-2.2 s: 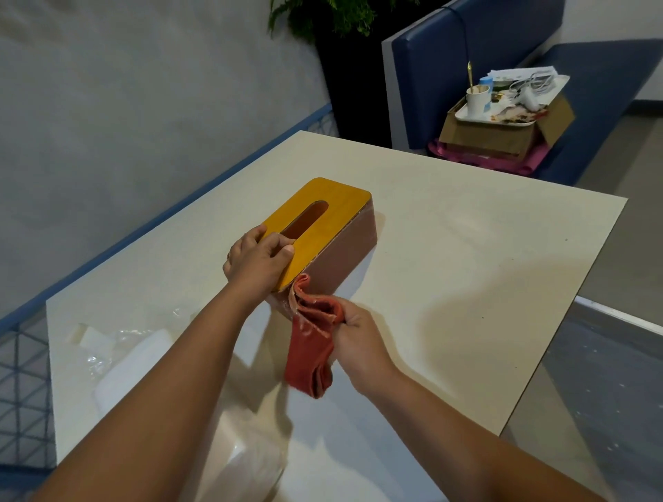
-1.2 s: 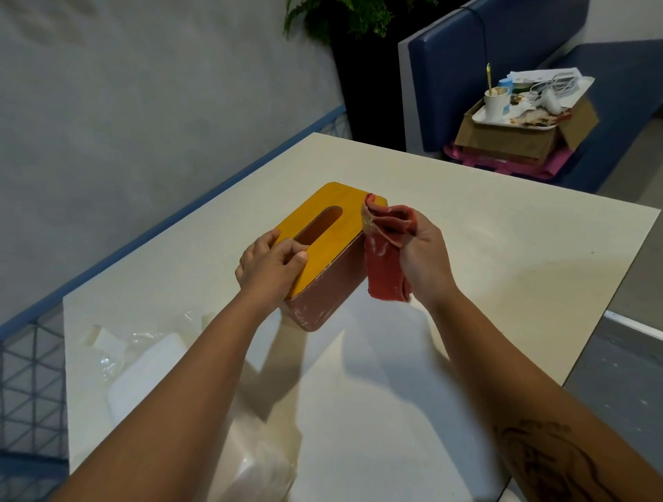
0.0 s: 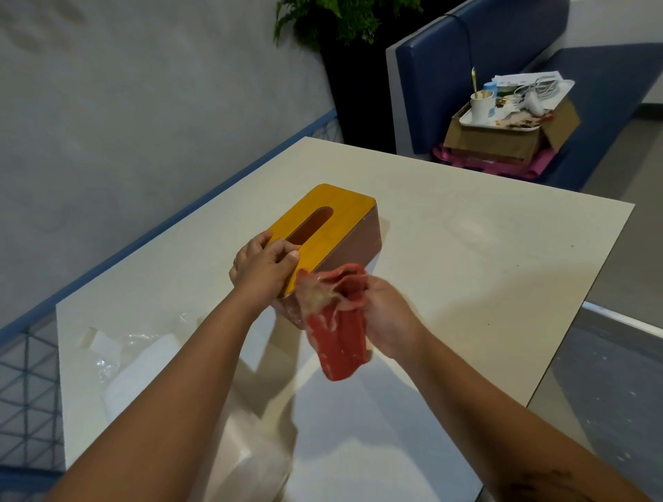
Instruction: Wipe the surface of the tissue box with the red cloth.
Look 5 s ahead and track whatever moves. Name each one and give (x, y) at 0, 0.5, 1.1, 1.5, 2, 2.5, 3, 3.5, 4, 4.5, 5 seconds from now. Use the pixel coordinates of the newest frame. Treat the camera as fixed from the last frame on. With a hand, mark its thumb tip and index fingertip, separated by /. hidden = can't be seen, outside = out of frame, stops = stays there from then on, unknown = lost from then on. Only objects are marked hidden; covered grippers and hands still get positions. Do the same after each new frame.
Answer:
red cloth: (335, 321) (395, 254) (331, 327) (328, 345) (385, 255) (336, 317) (306, 368) (331, 344) (307, 327) (369, 303) (395, 273)
right hand: (330, 304)/(317, 284) (393, 237)/(394, 213) (329, 307)/(321, 293) (321, 322)/(318, 305) (394, 242)/(385, 228) (336, 299)/(332, 286) (304, 355)/(303, 325) (345, 317)/(351, 299) (329, 313)/(343, 302) (379, 290)/(373, 279) (397, 288)/(396, 251)

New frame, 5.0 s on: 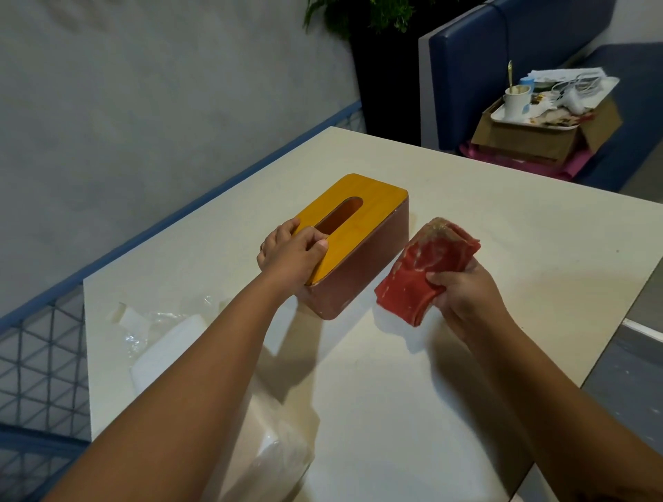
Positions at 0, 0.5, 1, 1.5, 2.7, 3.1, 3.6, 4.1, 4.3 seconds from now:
red cloth: (426, 268) (391, 269) (343, 330) (422, 240) (345, 319) (358, 310) (337, 301) (369, 273) (425, 238)
right hand: (427, 284)/(428, 245) (390, 280)/(393, 242) (349, 328)/(348, 296) (432, 239)/(433, 216) (349, 326)/(351, 287) (363, 318)/(365, 287) (343, 305)/(358, 281) (367, 285)/(392, 256) (419, 253)/(447, 225)

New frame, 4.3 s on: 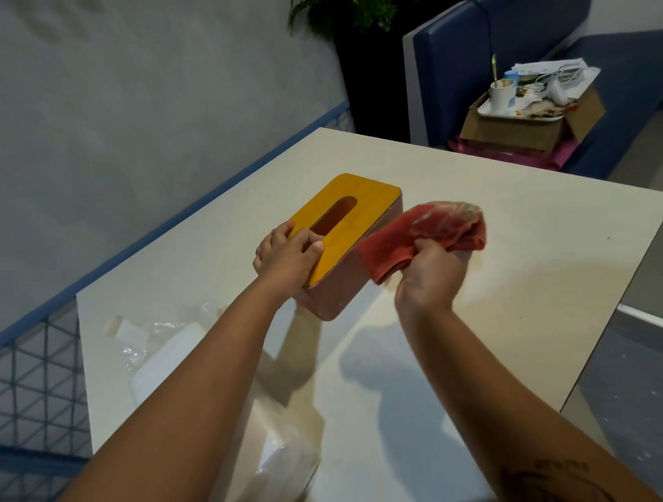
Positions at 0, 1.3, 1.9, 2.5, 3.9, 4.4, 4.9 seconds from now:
red cloth: (420, 234) (376, 305) (485, 288) (428, 233) (382, 328) (454, 288) (581, 189)
left hand: (318, 236)/(322, 241) (317, 236)/(321, 237) (309, 241)/(317, 234) (319, 240)/(328, 239) (311, 239)/(321, 236) (295, 233)/(295, 213) (568, 234)/(545, 201)
right hand: (415, 249)/(441, 220) (382, 305)/(377, 275) (486, 297)/(475, 260) (424, 239)/(428, 216) (376, 336)/(377, 308) (451, 297)/(443, 266) (545, 209)/(529, 185)

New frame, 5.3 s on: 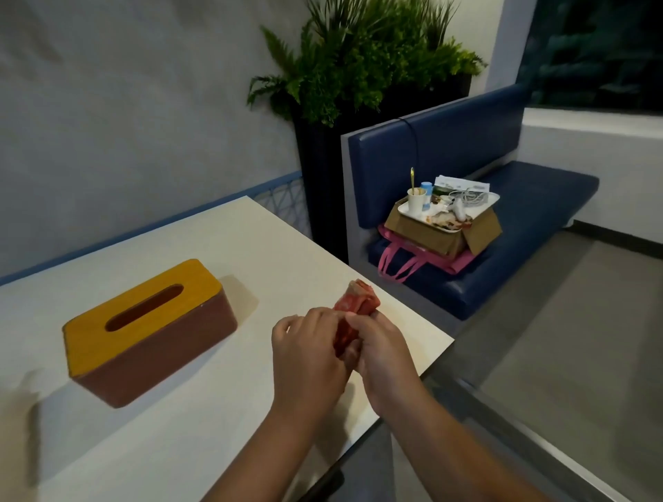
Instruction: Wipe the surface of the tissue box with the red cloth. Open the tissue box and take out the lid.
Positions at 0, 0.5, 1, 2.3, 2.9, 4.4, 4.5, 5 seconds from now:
red cloth: (353, 313) (339, 306) (345, 293) (362, 310) (343, 301) stops
yellow slotted tissue box lid: (144, 311) (144, 311) (144, 311) (144, 311) (151, 305) (171, 277) (188, 264) (288, 246)
left hand: (355, 344)/(349, 329) (330, 290)/(334, 287) (320, 285)/(323, 285) (364, 345)/(354, 340) (143, 327)/(119, 308) (131, 329)/(64, 298) (149, 309)/(85, 283) (259, 257)/(247, 233)
right hand: (347, 316)/(334, 309) (355, 299)/(361, 291) (360, 266)/(361, 273) (350, 303)/(337, 303) (176, 312)/(170, 293) (110, 296)/(100, 280) (132, 280)/(122, 264) (260, 250)/(249, 249)

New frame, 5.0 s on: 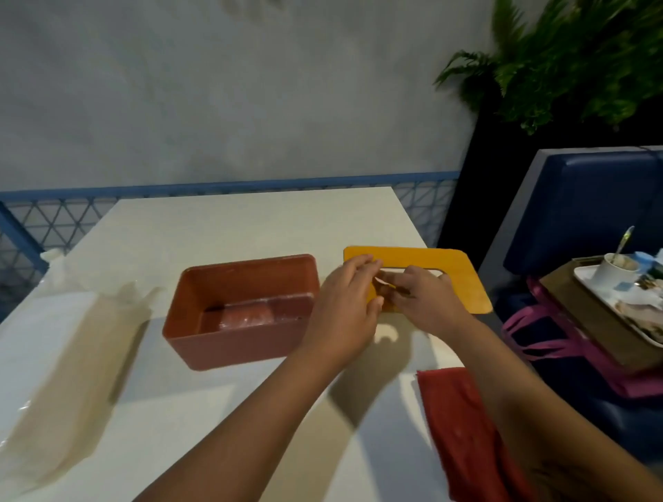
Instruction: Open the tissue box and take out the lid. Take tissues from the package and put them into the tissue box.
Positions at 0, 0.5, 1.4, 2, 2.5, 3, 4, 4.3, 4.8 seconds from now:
yellow slotted tissue box lid: (414, 277) (407, 309) stops
clear plastic package of tissues: (57, 367) (57, 367) (57, 367) (57, 367) (43, 380) (14, 347) outside outside outside
left hand: (378, 296)/(377, 257) (379, 329)/(381, 302) (328, 289)/(325, 260) (40, 294)/(34, 263) (7, 318)/(7, 328) outside outside outside outside
right hand: (382, 281)/(370, 269) (393, 322)/(377, 320) (339, 264)/(330, 257) (64, 290)/(87, 263) (47, 308)/(95, 345) (14, 282)/(70, 274) (81, 318)/(33, 290) outside outside

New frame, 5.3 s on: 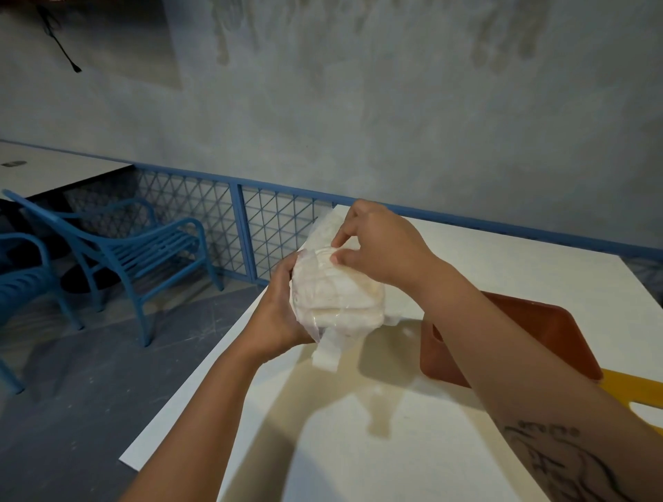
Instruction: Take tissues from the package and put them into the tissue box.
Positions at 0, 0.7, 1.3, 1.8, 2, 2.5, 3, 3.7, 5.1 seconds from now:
clear plastic package of tissues: (336, 292) (335, 292) (335, 286) (325, 278) (323, 282) (339, 294) (372, 321) (371, 347) (405, 375)
stack of white tissues: hidden hidden (329, 254) (321, 255) (323, 263) (334, 283) (399, 349) (502, 463) (561, 498)
left hand: (340, 331)/(309, 251) (339, 324)/(306, 254) (340, 317)/(308, 253) (340, 309)/(312, 258) (338, 312)/(319, 264) (364, 326)/(315, 262) (392, 356)/(333, 299) (371, 414)/(333, 341) (492, 472)/(481, 426)
right hand: (329, 250)/(329, 238) (329, 247)/(330, 245) (329, 254)/(326, 229) (341, 254)/(338, 242) (346, 265)/(345, 254) (360, 308)/(349, 286) (437, 362)/(417, 352) (576, 467)/(562, 447) outside/(624, 482)

